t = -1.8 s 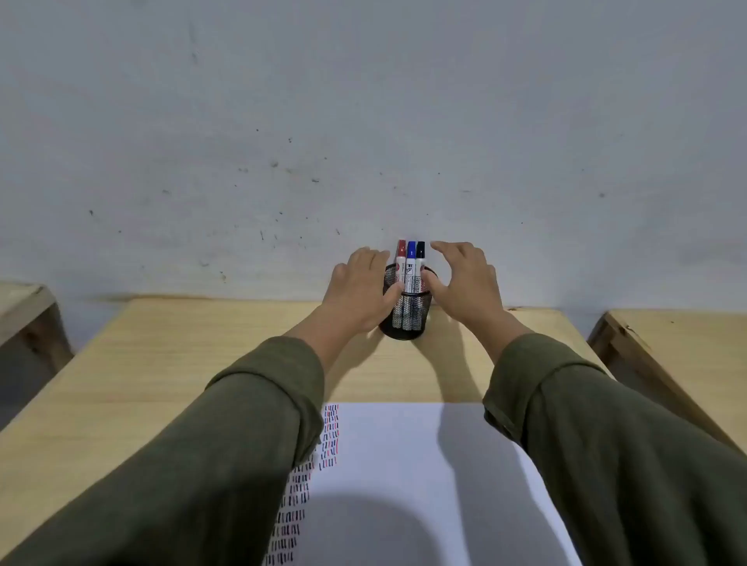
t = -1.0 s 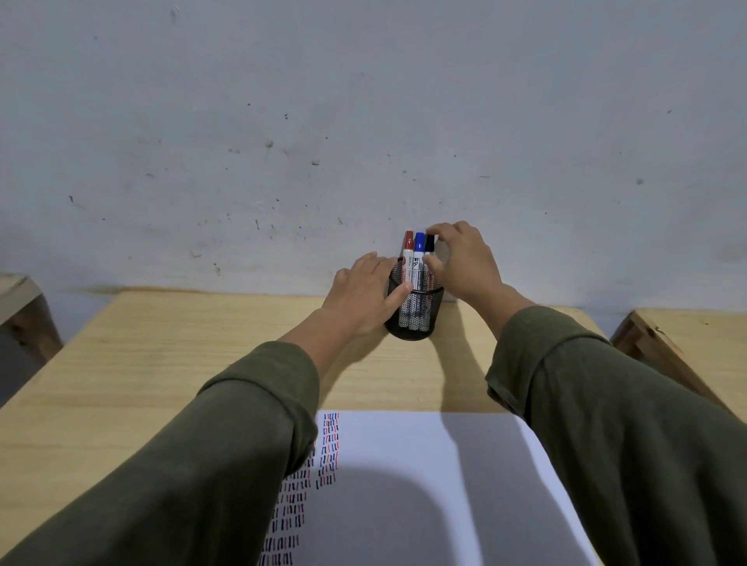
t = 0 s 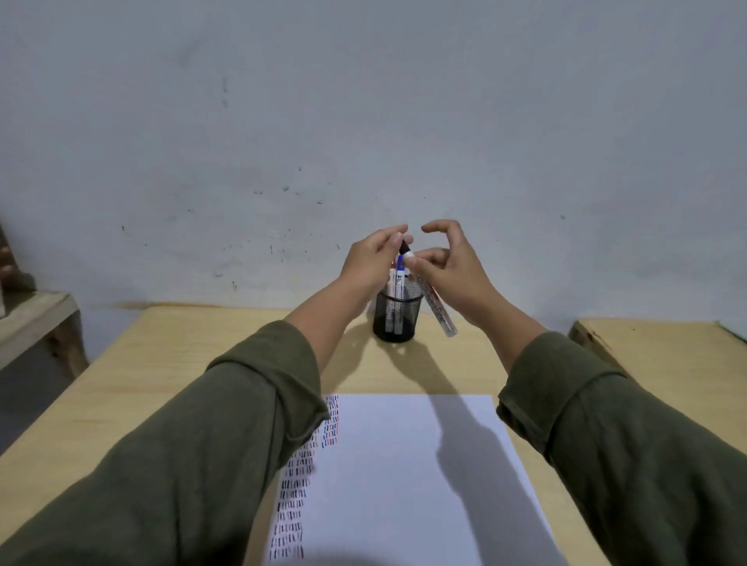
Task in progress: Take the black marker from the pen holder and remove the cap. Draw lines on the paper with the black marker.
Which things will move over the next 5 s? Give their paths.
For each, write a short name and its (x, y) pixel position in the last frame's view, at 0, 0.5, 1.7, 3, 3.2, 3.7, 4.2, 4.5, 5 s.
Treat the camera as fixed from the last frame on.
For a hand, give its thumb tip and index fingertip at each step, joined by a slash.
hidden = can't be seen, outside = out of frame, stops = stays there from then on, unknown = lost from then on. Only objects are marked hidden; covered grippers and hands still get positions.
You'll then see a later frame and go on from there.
black marker: (428, 291) (435, 288) (394, 346) (375, 428) (373, 429) (370, 433) (381, 421) (378, 377) (368, 341)
black marker cap: (404, 247) (370, 281) (313, 321) (261, 404) (261, 404) (261, 404) (261, 404) (261, 404) (278, 360)
left hand: (397, 233)/(407, 226) (379, 247)/(373, 272) (307, 291)/(316, 309) (304, 443)/(269, 397) (304, 442)/(266, 396) (305, 443)/(266, 394) (300, 432)/(266, 394) (284, 373)/(274, 345) (291, 356)/(297, 351)
right hand: (405, 260)/(420, 233) (439, 281)/(436, 268) (361, 326)/(350, 330) (347, 430)/(340, 436) (342, 431)/(337, 437) (342, 436)/(333, 445) (347, 422)/(342, 423) (342, 372)/(343, 360) (342, 330)/(337, 329)

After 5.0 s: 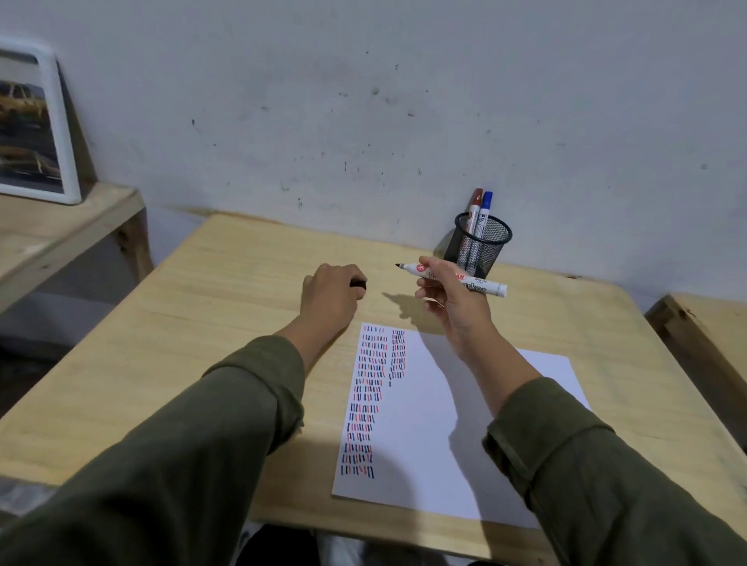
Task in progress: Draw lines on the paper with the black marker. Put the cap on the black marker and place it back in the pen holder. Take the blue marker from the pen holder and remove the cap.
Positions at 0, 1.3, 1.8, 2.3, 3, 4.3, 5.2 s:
black marker: (453, 279) (557, 255) (558, 262) (545, 244) (519, 196) (486, 239) (486, 239)
black marker cap: (358, 284) (478, 257) (478, 267) (566, 172) (540, 158) (495, 201) (495, 201)
blue marker: (480, 231) (480, 231) (480, 231) (480, 231) (480, 231) (483, 233) (533, 222)
blue marker cap: (487, 200) (487, 200) (487, 200) (487, 200) (487, 200) (490, 202) (497, 164)
left hand: (358, 284)/(363, 280) (459, 255)/(468, 245) (459, 260)/(469, 250) (531, 176)/(556, 147) (483, 222)/(470, 205) (480, 225)/(472, 211) (508, 167)/(508, 157)
right hand: (424, 263)/(419, 261) (509, 237)/(509, 245) (535, 241)/(514, 246) (541, 243)/(550, 226) (515, 201)/(539, 144) (481, 224)/(488, 193) (513, 190)/(527, 159)

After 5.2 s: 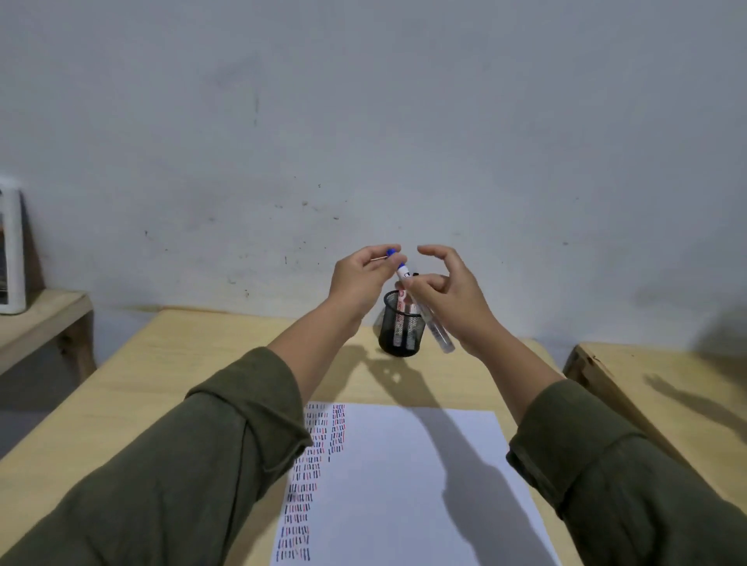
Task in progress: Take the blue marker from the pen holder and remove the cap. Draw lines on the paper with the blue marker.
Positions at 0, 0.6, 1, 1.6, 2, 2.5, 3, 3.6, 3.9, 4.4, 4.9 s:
blue marker: (421, 302) (471, 352) (446, 363) (426, 408) (401, 441) (380, 462) (372, 466) (374, 464) (381, 460) (413, 394) (422, 375)
blue marker cap: (394, 258) (395, 309) (376, 315) (288, 377) (283, 428) (283, 430) (282, 430) (283, 430) (283, 426) (333, 357) (360, 354)
left hand: (402, 260)/(403, 252) (402, 297)/(404, 306) (369, 300)/(382, 297) (294, 368)/(293, 364) (296, 424)/(292, 421) (307, 445)/(286, 414) (307, 445)/(282, 405) (306, 441)/(282, 405) (290, 423)/(292, 409) (327, 347)/(333, 340) (358, 339)/(361, 342)
right hand: (406, 278)/(416, 253) (435, 298)/(410, 299) (416, 305)/(388, 312) (394, 378)/(391, 371) (369, 412)/(368, 413) (349, 447)/(345, 452) (345, 449)/(339, 454) (346, 452)/(341, 455) (349, 443)/(344, 445) (377, 367)/(363, 366) (384, 357)/(372, 355)

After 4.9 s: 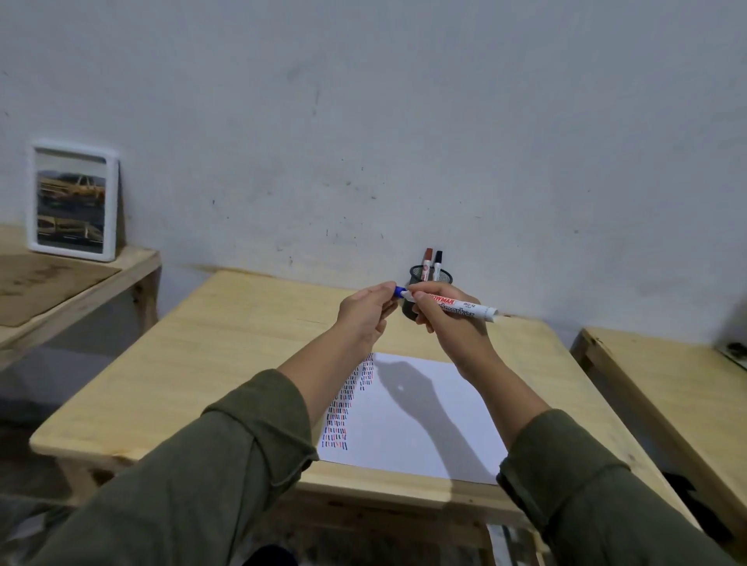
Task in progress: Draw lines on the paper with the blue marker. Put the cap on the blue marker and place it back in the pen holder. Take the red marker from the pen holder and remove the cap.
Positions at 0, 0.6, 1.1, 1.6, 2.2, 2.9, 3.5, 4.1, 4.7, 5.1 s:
blue marker: (447, 303) (456, 303) (435, 293) (454, 239) (433, 268) (428, 279) stops
blue marker cap: (398, 292) (407, 287) (423, 255) (466, 215) (437, 245) (432, 257) stops
red marker: (425, 274) (425, 274) (425, 274) (425, 274) (425, 274) (420, 279) (435, 233) (420, 289) (467, 281) (459, 282)
red marker cap: (428, 254) (428, 254) (428, 254) (428, 254) (428, 254) (426, 256) (448, 212) (401, 249) (413, 270) (407, 263)
left hand: (394, 286)/(397, 287) (405, 283)/(406, 278) (424, 248)/(427, 241) (427, 262)/(415, 253) (426, 273)/(417, 262) (426, 274)/(416, 262) (418, 249)/(410, 246) (404, 232)/(407, 238) (413, 249)/(409, 266) (403, 260)/(409, 256)
right hand: (416, 295)/(407, 292) (420, 290)/(411, 283) (434, 290)/(437, 283) (449, 250)/(468, 203) (425, 273)/(434, 239) (430, 266)/(427, 249) (443, 221)/(459, 204) (407, 260)/(419, 247) (439, 265)/(427, 267) (433, 262)/(425, 262)

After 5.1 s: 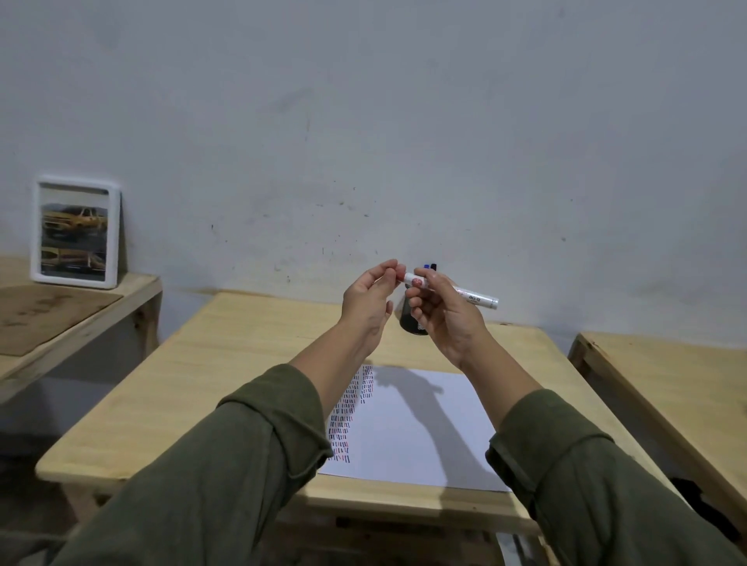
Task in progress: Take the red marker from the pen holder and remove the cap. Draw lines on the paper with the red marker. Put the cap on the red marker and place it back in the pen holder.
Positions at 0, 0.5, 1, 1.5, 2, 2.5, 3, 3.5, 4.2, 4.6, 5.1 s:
red marker: (449, 291) (434, 308) (410, 371) (404, 384) (398, 389) (399, 390) (407, 378) (428, 319) (443, 305) (438, 283) (446, 252)
red marker cap: (399, 275) (358, 296) (331, 372) (330, 384) (332, 384) (332, 384) (324, 375) (375, 319) (398, 310) (398, 277) (449, 234)
left hand: (395, 273)/(401, 269) (354, 280)/(361, 293) (337, 372)/(335, 372) (343, 386)/(327, 364) (344, 385)/(318, 371) (345, 386)/(318, 372) (334, 373)/(336, 366) (371, 310)/(373, 313) (395, 302)/(396, 305) (396, 273)/(396, 271) (427, 273)/(413, 265)
right hand: (424, 273)/(416, 273) (413, 299)/(403, 296) (390, 357)/(386, 366) (385, 381)/(384, 382) (380, 387)/(380, 392) (383, 386)/(381, 392) (390, 370)/(386, 375) (403, 312)/(397, 313) (413, 302)/(410, 307) (451, 280)/(415, 279) (446, 259)/(454, 233)

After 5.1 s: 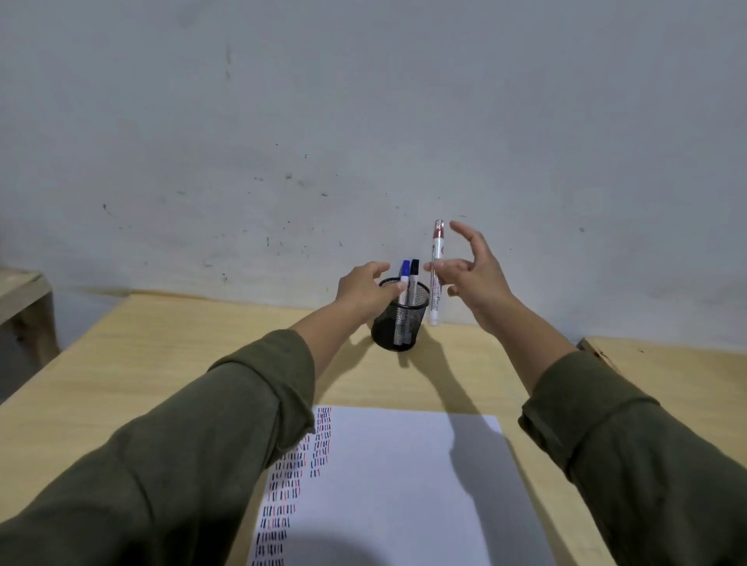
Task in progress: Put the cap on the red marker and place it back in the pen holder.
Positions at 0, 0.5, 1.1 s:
red marker: (437, 272) (407, 259) (390, 298)
red marker cap: (439, 229) (416, 222) (393, 265)
left hand: (406, 281)/(389, 265) (398, 295)/(380, 276) (396, 295)/(384, 276)
right hand: (433, 264)/(445, 226) (407, 253)/(418, 207) (395, 289)/(388, 257)

